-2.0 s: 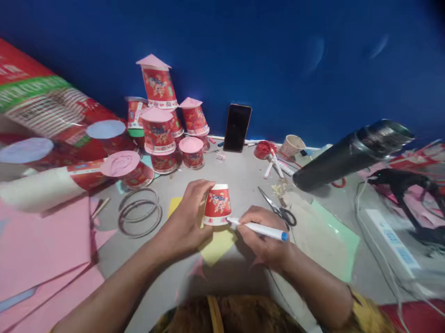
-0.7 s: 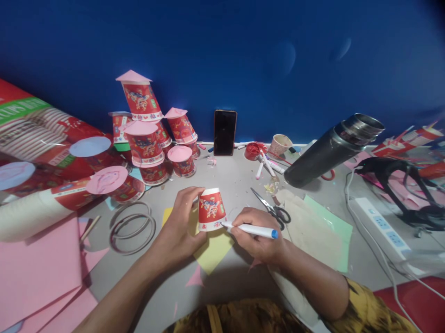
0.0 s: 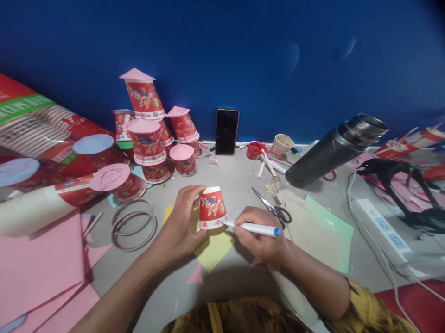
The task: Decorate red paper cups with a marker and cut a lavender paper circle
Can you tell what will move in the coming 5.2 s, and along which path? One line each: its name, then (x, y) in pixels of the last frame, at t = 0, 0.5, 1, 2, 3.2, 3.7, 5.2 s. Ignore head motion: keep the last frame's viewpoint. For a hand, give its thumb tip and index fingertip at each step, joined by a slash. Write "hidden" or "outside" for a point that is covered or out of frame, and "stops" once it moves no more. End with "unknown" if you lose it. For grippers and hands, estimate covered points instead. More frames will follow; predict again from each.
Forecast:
white marker with blue end: (252, 228) (252, 228) (248, 228) (249, 229) (243, 229) (249, 227) (250, 228)
left hand: (203, 223)/(208, 190) (203, 223)/(209, 190) (202, 224)/(210, 192) (202, 224)/(211, 192) (204, 224)/(207, 190) (214, 228)/(207, 187) (204, 225)/(208, 190)
right hand: (235, 225)/(234, 231) (236, 224)/(234, 231) (233, 227)/(231, 233) (231, 227)/(230, 233) (229, 225)/(227, 221) (237, 220)/(235, 221) (233, 227)/(231, 230)

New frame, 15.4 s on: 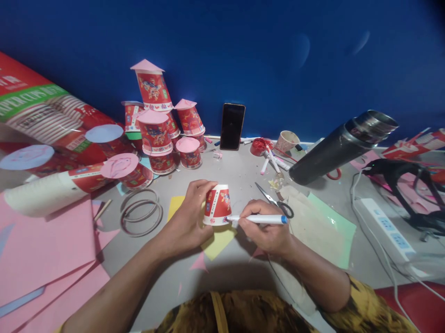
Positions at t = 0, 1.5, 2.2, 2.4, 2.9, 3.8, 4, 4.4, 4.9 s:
left hand: (209, 221)/(220, 186) (224, 223)/(218, 184) (207, 215)/(213, 181) (208, 215)/(214, 182) (207, 215)/(214, 183) (206, 217)/(215, 184) (206, 217)/(215, 184) (207, 219)/(218, 184) (209, 219)/(218, 185)
right hand: (242, 217)/(241, 222) (247, 208)/(248, 206) (243, 215)/(241, 217) (241, 215)/(239, 219) (239, 215)/(236, 220) (242, 214)/(241, 218) (241, 215)/(240, 219) (239, 219)/(236, 222) (237, 221)/(236, 227)

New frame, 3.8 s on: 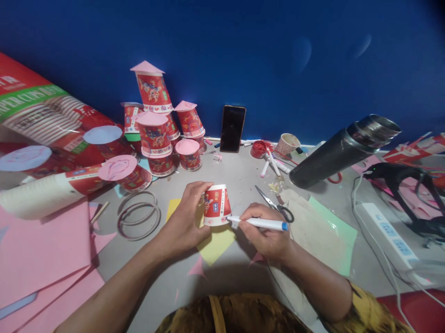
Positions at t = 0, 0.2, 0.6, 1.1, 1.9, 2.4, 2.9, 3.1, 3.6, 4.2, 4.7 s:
right hand: (242, 220)/(240, 224) (241, 220)/(239, 225) (239, 224)/(236, 228) (237, 227)/(235, 232) (238, 225)/(236, 232) (241, 223)/(240, 228) stops

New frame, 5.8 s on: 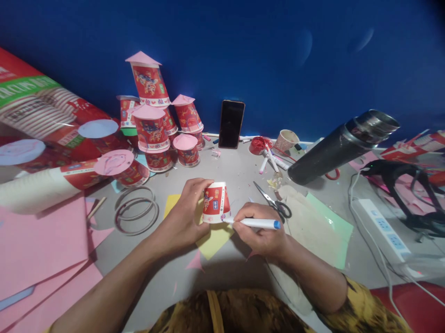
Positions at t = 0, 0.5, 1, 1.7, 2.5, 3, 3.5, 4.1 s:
red patterned paper cup: (216, 202) (216, 202) (214, 197) (219, 200) (207, 185) (209, 188) (206, 187) (209, 189)
white marker with blue end: (253, 223) (254, 220) (266, 210) (250, 216) (274, 187) (261, 188) (255, 186) (250, 205)
left hand: (205, 218)/(216, 185) (206, 217)/(215, 184) (201, 217)/(209, 179) (217, 218)/(209, 177) (200, 202)/(204, 164) (202, 207)/(202, 172) (200, 204)/(200, 171) (202, 209)/(203, 172)
right hand: (236, 220)/(234, 227) (238, 218)/(236, 224) (251, 206)/(245, 208) (238, 211)/(235, 212) (257, 183)/(251, 184) (245, 187)/(247, 194) (245, 181)/(248, 192) (232, 205)/(229, 204)

